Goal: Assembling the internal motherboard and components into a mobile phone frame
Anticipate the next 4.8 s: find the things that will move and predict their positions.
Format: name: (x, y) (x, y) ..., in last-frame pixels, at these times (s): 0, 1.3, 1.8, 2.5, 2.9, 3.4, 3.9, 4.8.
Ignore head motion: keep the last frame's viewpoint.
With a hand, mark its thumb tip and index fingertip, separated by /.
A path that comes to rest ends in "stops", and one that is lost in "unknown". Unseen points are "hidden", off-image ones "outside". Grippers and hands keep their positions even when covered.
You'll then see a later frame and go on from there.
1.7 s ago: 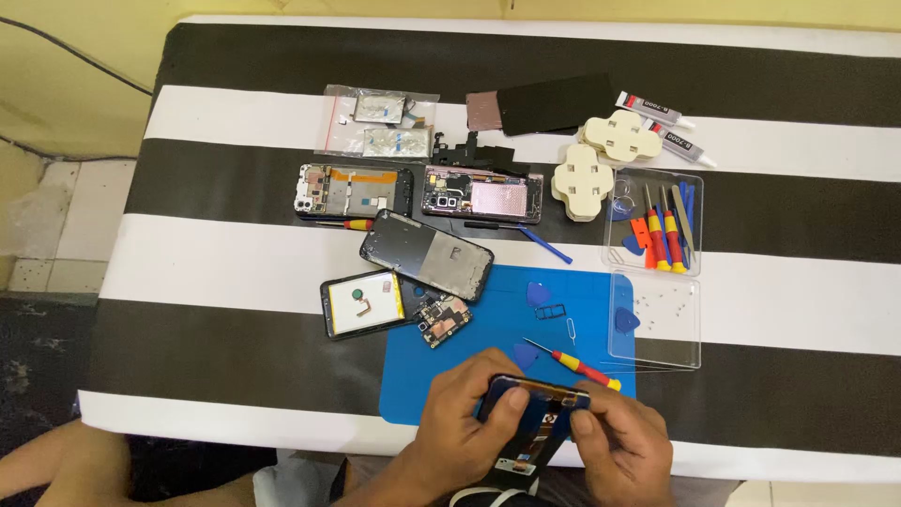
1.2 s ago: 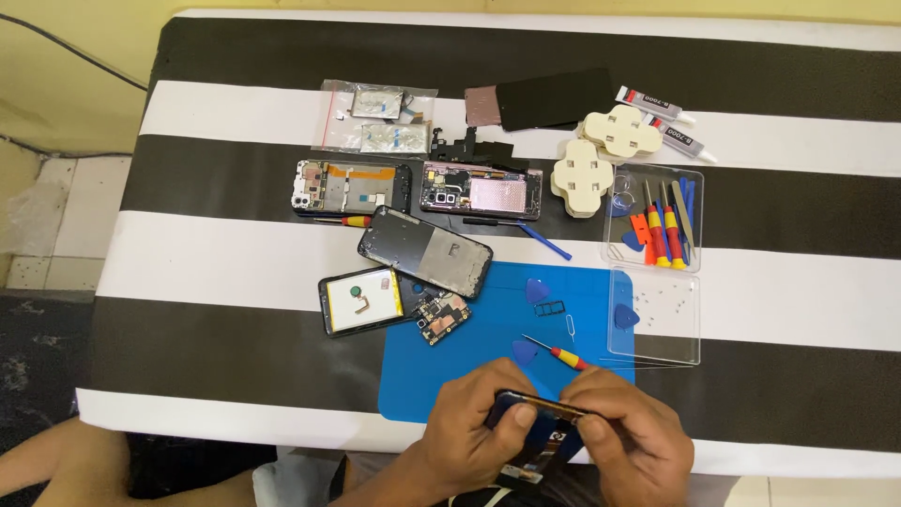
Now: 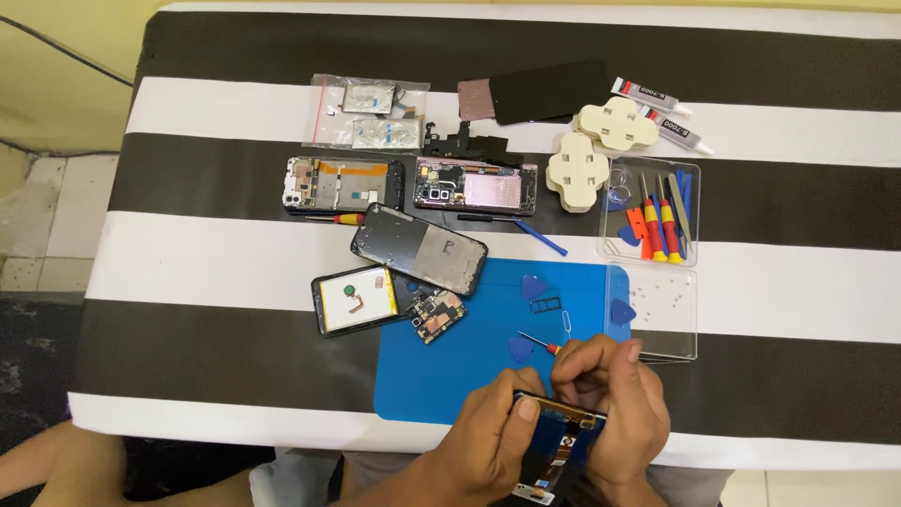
black phone display panel with flex cable: (546, 455) (541, 432) (545, 409) (521, 400) (517, 396) (513, 416) (512, 422) (527, 403)
left hand: (532, 400)/(531, 419) (487, 331)/(526, 352) (507, 362)/(546, 372) (483, 330)/(514, 333) (476, 336)/(508, 335) (473, 363)/(505, 382) (474, 374)/(500, 369) (507, 415)/(508, 359)
right hand: (636, 343)/(563, 383) (581, 367)/(548, 366) (594, 342)/(558, 332) (570, 365)/(537, 381) (567, 365)/(523, 359) (558, 395)/(530, 412) (550, 402)/(530, 417) (558, 413)/(572, 437)

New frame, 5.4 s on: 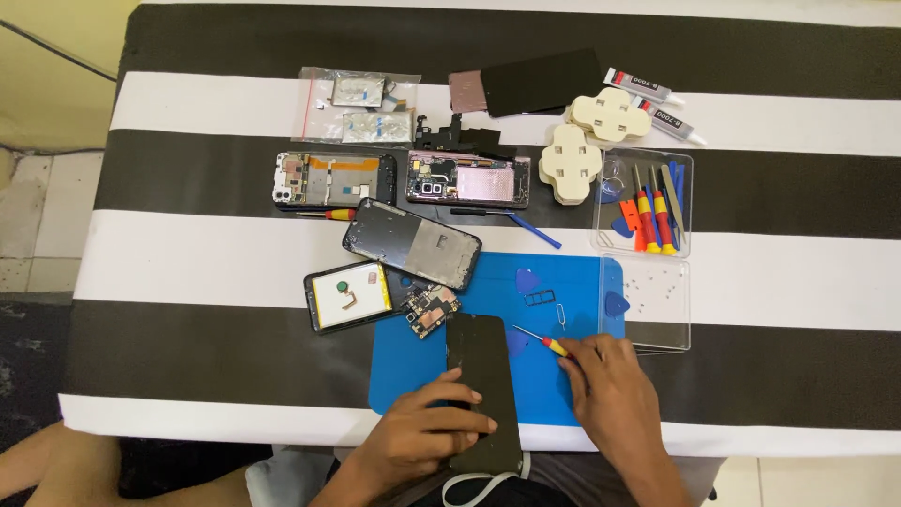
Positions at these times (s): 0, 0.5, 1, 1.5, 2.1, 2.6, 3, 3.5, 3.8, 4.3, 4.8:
black phone display panel with flex cable: (483, 392) (481, 380) (486, 377) (482, 374) (482, 373) (477, 380) (466, 439) stops
black and silver phone midframe: (411, 244) (411, 244) (411, 244) (411, 244) (411, 244) (411, 245) (409, 243) (424, 259) (472, 295) (495, 318) (488, 328)
phone motherboard with copper shields: (429, 308) (429, 308) (429, 308) (429, 308) (429, 308) (429, 308) (428, 310) (469, 301) (512, 310) (532, 311) (540, 310)
blue triangular opening pick: (527, 280) (527, 280) (527, 280) (552, 275) (550, 262) stops
left hand: (478, 432)/(459, 448) (446, 429)/(474, 424) (470, 409)/(497, 394) (479, 409)/(499, 378) (382, 300)/(430, 264) (397, 254)/(412, 242) (393, 248)/(409, 236) (402, 254)/(420, 238) (442, 301)/(454, 281) (464, 335)/(467, 291) (435, 306)/(476, 298)
right hand: (562, 363)/(561, 340) (634, 349)/(631, 329) (538, 304)/(540, 272) (554, 282)/(558, 270) (528, 340)/(531, 311) (475, 366)/(478, 309) (441, 314)/(456, 277) (487, 304)/(498, 281) (542, 302)/(550, 274) (560, 292)/(570, 271) (566, 289)/(577, 265)

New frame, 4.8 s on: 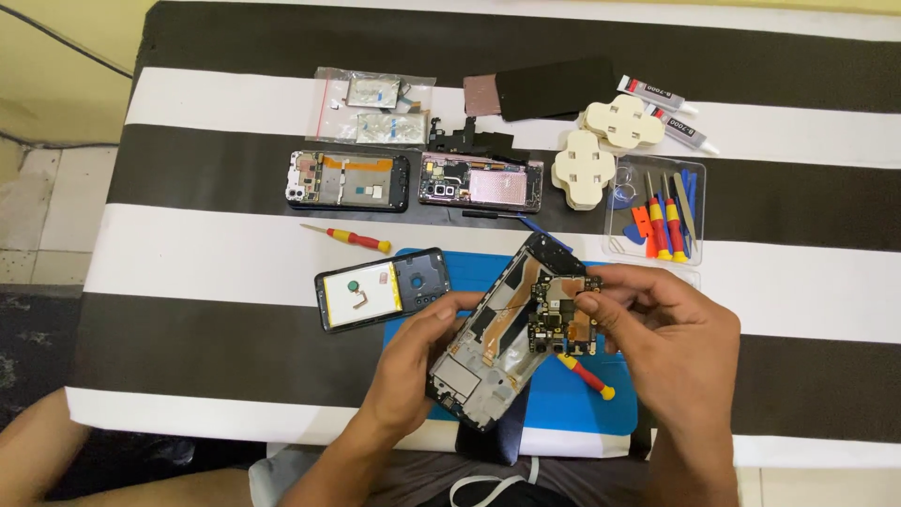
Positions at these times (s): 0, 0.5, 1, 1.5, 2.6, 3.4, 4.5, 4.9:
black and silver phone midframe: (504, 331) (504, 354) (516, 305) (514, 296) (504, 303) (537, 327) (544, 329) (539, 318)
phone motherboard with copper shields: (565, 314) (561, 331) (549, 350) (522, 366) (557, 378) (534, 403) (522, 406) (526, 394)
left hand: (450, 308)/(490, 301) (450, 323)/(497, 321) (463, 323)/(492, 285) (468, 347)/(483, 285) (496, 390)/(466, 314) (501, 398)/(490, 316) (495, 420)/(505, 307) (492, 411)/(495, 302)
right hand: (583, 295)/(594, 271) (575, 308)/(581, 260) (565, 352)/(563, 335) (533, 388)/(533, 380) (593, 349)/(606, 316) (529, 363)/(524, 353) (518, 381)/(509, 356) (547, 444)/(529, 370)

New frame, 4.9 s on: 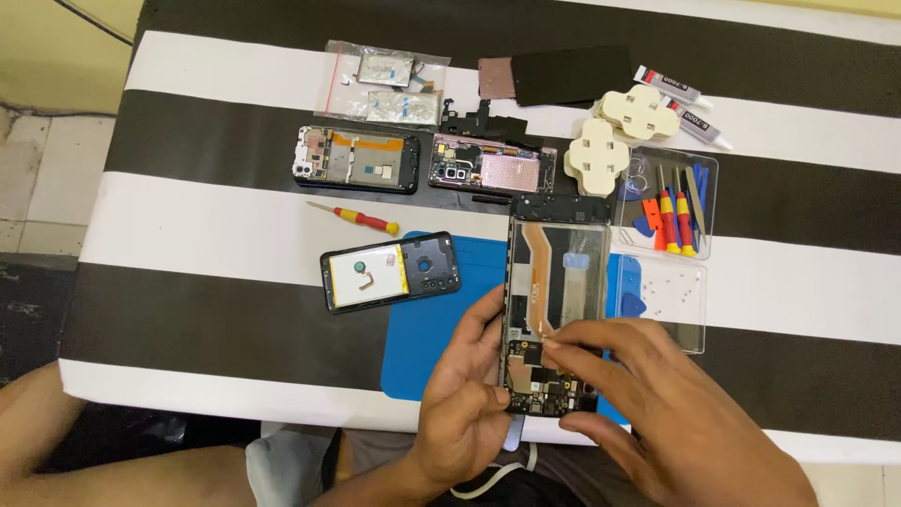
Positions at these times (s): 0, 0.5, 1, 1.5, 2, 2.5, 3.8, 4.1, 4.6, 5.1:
black and silver phone midframe: (556, 304) (550, 305) (551, 315) (551, 318) (552, 318) (571, 321) (551, 311) (553, 324) (561, 361) (578, 351)
phone motherboard with copper shields: (546, 377) (544, 375) (541, 384) (539, 389) (540, 392) (548, 406) (528, 387) (529, 395) (524, 410) (506, 341)
left hand: (506, 395)/(511, 287) (508, 387)/(505, 287) (515, 394)/(516, 283) (529, 390)/(513, 286) (535, 388)/(515, 283) (538, 404)/(512, 295) (518, 381)/(505, 292) (508, 410)/(520, 293) (515, 413)/(542, 301) (506, 357)/(506, 314)
right hand: (560, 429)/(547, 355) (569, 436)/(543, 353) (569, 450)/(548, 362) (570, 455)/(547, 368) (583, 456)/(563, 372) (595, 392)/(578, 363) (518, 427)/(546, 353) (530, 441)/(547, 356) (590, 351)/(605, 256) (627, 370)/(666, 321)

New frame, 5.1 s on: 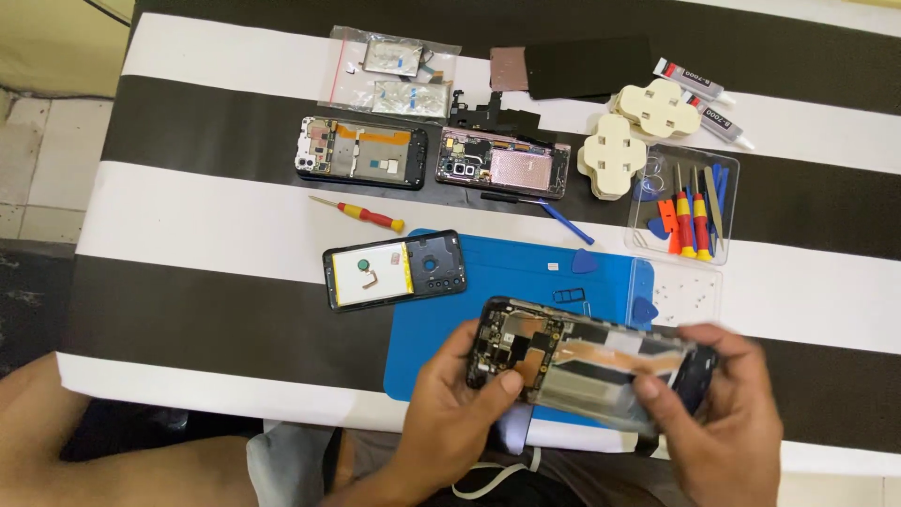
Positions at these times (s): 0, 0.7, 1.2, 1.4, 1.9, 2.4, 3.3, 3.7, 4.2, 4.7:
black and silver phone midframe: (591, 365) (569, 426) (561, 427) (561, 422) (559, 428) (557, 433) (557, 435) (557, 442) (560, 437) (562, 385)
phone motherboard with copper shields: (515, 351) (528, 397) (526, 407) (526, 413) (520, 412) (512, 419) (508, 423) (509, 424) (522, 395) (562, 345)
left hand: (517, 371)/(517, 323) (532, 407)/(540, 372) (534, 420)/(542, 391) (539, 419)/(548, 377) (537, 404)/(548, 351) (527, 401)/(534, 391) (507, 387)/(510, 377) (516, 393)/(523, 386) (536, 363)/(549, 333) (531, 379)/(534, 326)
right hand: (641, 385)/(684, 335) (590, 384)/(591, 376) (582, 383)/(581, 387) (573, 386)/(573, 388) (572, 396)/(572, 399) (555, 407)/(559, 406) (577, 417)/(574, 408) (575, 411)/(559, 411) (543, 414)/(528, 398) (584, 377)/(589, 341)

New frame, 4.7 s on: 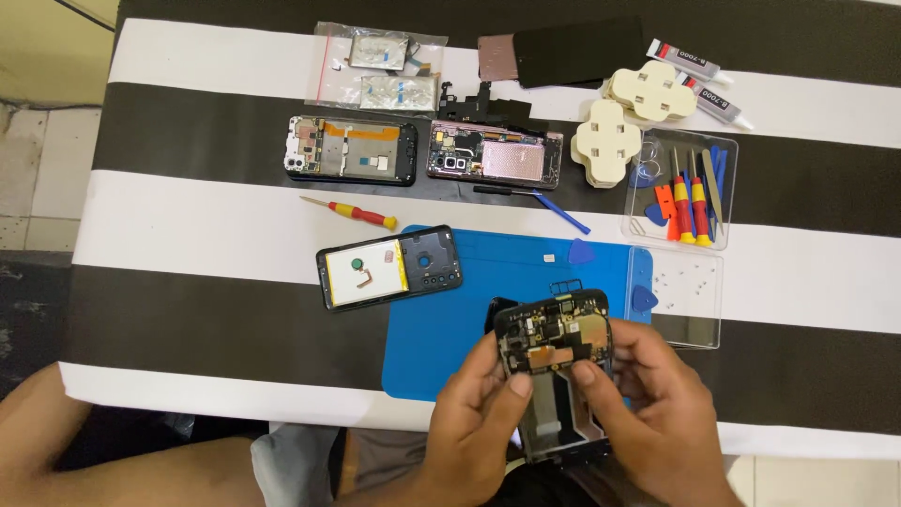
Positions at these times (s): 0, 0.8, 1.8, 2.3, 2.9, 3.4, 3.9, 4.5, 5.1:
black and silver phone midframe: (556, 377) (550, 425) (542, 423) (533, 419) (538, 420) (534, 421) (539, 398) (529, 399) (526, 392)
phone motherboard with copper shields: (555, 337) (560, 370) (552, 371) (544, 367) (551, 364) (547, 369) (551, 341) (541, 336) (539, 327)
left hand: (523, 373)/(526, 319) (528, 391)/(529, 314) (522, 403)/(520, 314) (532, 388)/(516, 327) (541, 389)/(532, 335) (542, 391)/(527, 342) (522, 388)/(497, 297) (497, 368)/(492, 297) (498, 369)/(481, 354)
right hand: (579, 369)/(583, 332) (564, 412)/(571, 333) (566, 415)/(578, 339) (551, 410)/(552, 337) (561, 395)/(560, 321) (566, 397)/(555, 322) (560, 396)/(612, 289) (559, 378)/(580, 322) (553, 371)/(582, 320)

